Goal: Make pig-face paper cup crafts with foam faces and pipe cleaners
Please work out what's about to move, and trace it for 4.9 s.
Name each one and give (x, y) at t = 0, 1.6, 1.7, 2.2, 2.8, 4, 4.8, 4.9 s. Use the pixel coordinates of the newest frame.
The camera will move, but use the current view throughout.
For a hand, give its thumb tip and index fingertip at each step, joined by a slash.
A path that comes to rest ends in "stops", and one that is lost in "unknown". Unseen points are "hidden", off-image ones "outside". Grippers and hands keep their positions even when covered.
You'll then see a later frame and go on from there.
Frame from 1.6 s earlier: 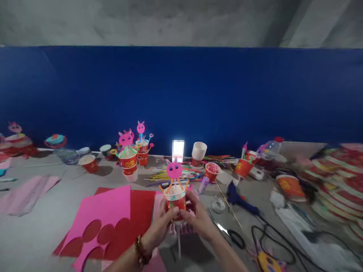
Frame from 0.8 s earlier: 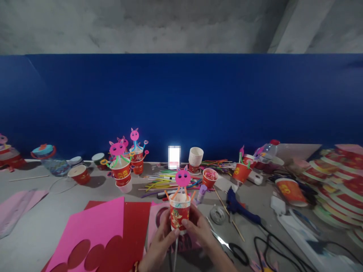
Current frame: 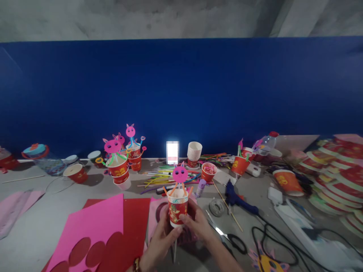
red paper cup puppet with pink pig face and orange arms: (178, 207) (139, 211) (138, 210) (123, 212) stops
yellow foam pig face with pink ears: (271, 264) (271, 264) (271, 270) outside stops
left hand: (179, 227)/(175, 203) (130, 218)/(127, 212) (130, 221)/(126, 212) (153, 244)/(158, 231) (162, 262)/(172, 236) (161, 258)/(172, 234) (158, 229)/(168, 222) (157, 227)/(168, 222)
right hand: (180, 217)/(177, 200) (273, 264)/(268, 259) (257, 254)/(253, 250) (226, 240)/(222, 237) (189, 211)/(184, 202) (188, 217)/(183, 204) (184, 257)/(177, 239) outside/(165, 259)

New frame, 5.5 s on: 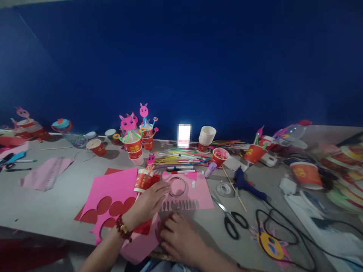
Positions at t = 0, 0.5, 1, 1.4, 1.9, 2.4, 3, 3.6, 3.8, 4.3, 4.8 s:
light pink sheet with a row of leaf-shaped holes: (188, 191) (188, 191) (188, 191) (188, 191) (188, 191) (188, 194) (186, 194) (185, 194) (186, 195) (185, 208) (181, 214)
thin tape ring: (178, 187) (178, 187) (178, 187) (178, 187) (178, 187) (175, 185) (175, 185) (175, 185) (174, 186) (169, 183) (175, 193)
plain light pink sheet: (143, 242) (133, 226) (120, 227) hidden hidden hidden hidden hidden hidden (143, 233) (143, 233)
left hand: (162, 195)/(173, 189) (149, 218)/(157, 203) (146, 222)/(153, 205) (146, 220)/(153, 205) (167, 200)/(175, 194) (169, 192)/(173, 194) (171, 192)/(177, 191) (164, 202)/(173, 192) (168, 194)/(172, 195) (164, 187)/(168, 189) (170, 198)/(175, 199)
right hand: (161, 247)/(161, 236) (153, 258)/(152, 226) (149, 237)/(151, 209) (151, 238)/(149, 212) (208, 209)/(202, 200) (209, 210)/(204, 208) (212, 209)/(203, 205) (207, 206)/(203, 208) (208, 204)/(202, 203) (215, 206)/(207, 203) (201, 216)/(195, 211)

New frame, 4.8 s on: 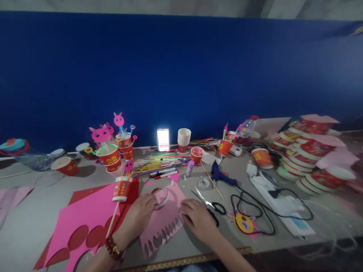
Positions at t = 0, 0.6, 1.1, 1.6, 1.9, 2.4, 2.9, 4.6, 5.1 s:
red paper cup puppet with pink pig face and orange arms: (122, 189) (122, 189) (122, 189) (122, 189) (122, 189) (122, 189) (122, 189) hidden (148, 201)
light pink sheet with a row of leaf-shaped holes: (163, 216) (169, 203) (169, 199) (171, 198) (168, 198) stops
small pink cutout with blue heart: hidden hidden hidden hidden (164, 189) (167, 200) (167, 209) (173, 210) (176, 203)
left hand: (154, 204)/(160, 204) (160, 181)/(162, 180) (155, 147)/(152, 144) (157, 156)/(158, 158) (161, 189)/(164, 188) (165, 201)/(166, 193) (167, 207)/(166, 212) unknown
right hand: (186, 214)/(180, 210) (170, 209)/(166, 202) (169, 203)/(166, 205) (173, 196)/(169, 196) (175, 191)/(172, 185) (170, 200)/(171, 198) (171, 210)/(172, 213) (175, 209)/(177, 214) (179, 201)/(181, 204)

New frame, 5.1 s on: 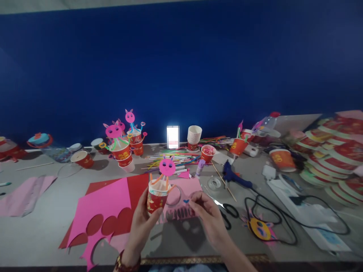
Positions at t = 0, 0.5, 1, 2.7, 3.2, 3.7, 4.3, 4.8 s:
red paper cup puppet with pink pig face and orange arms: (158, 197) (167, 203) (166, 202) hidden (168, 200) stops
small pink cutout with blue heart: (186, 202) (187, 188) (188, 183) (188, 189) (193, 193) (189, 186) (186, 183) (186, 184)
left hand: (159, 205)/(149, 186) (172, 210)/(156, 192) (173, 208)/(156, 192) unknown
right hand: (190, 200)/(191, 204) (191, 189)/(193, 194) (191, 184)/(193, 191) (193, 188)/(194, 193) (198, 191)/(199, 198) (192, 188)/(195, 193) (189, 184)/(192, 189) (188, 185)/(192, 190)

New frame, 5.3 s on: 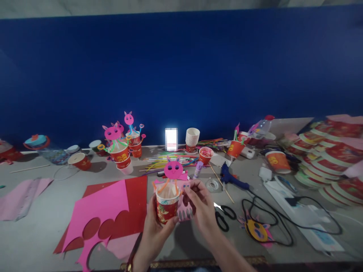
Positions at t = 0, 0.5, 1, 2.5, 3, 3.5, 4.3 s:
red paper cup puppet with pink pig face and orange arms: (167, 204) (168, 203) (168, 203) (174, 187) (174, 187) (175, 186) (173, 202)
small pink cutout with blue heart: (185, 187) (186, 186) (187, 185) (191, 178) (191, 178) (192, 177) (192, 190)
left hand: (174, 213)/(158, 192) (174, 213)/(158, 191) (173, 213)/(157, 191) (96, 143)/(101, 146) (105, 131)/(107, 131) (79, 156)/(81, 156) (171, 204)/(162, 181)
right hand: (186, 187)/(189, 189) (184, 185)/(186, 189) (185, 185)/(186, 188) (189, 178)/(189, 180) unknown

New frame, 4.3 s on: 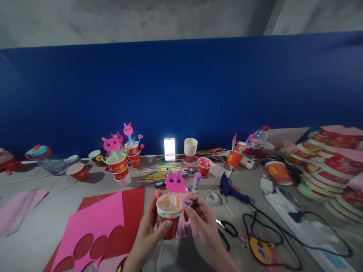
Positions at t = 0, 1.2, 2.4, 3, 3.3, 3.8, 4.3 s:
red paper cup puppet with pink pig face and orange arms: (169, 217) (166, 222) (147, 213) (136, 215) (138, 214) (137, 212) (133, 213)
small pink cutout with blue heart: (188, 203) (183, 205) (161, 190) (152, 198) (153, 198) (153, 195) (147, 194)
left hand: (167, 219)/(159, 193) (165, 223)/(156, 197) (145, 206)/(138, 194) (137, 208)/(127, 197) (137, 208)/(129, 197) (135, 208)/(129, 196) (133, 215)/(127, 200)
right hand: (186, 204)/(186, 203) (179, 207)/(182, 211) (181, 224)/(181, 224) (193, 225)/(192, 228) (200, 225)/(197, 226) (264, 240)/(264, 240) (264, 242)/(265, 245)

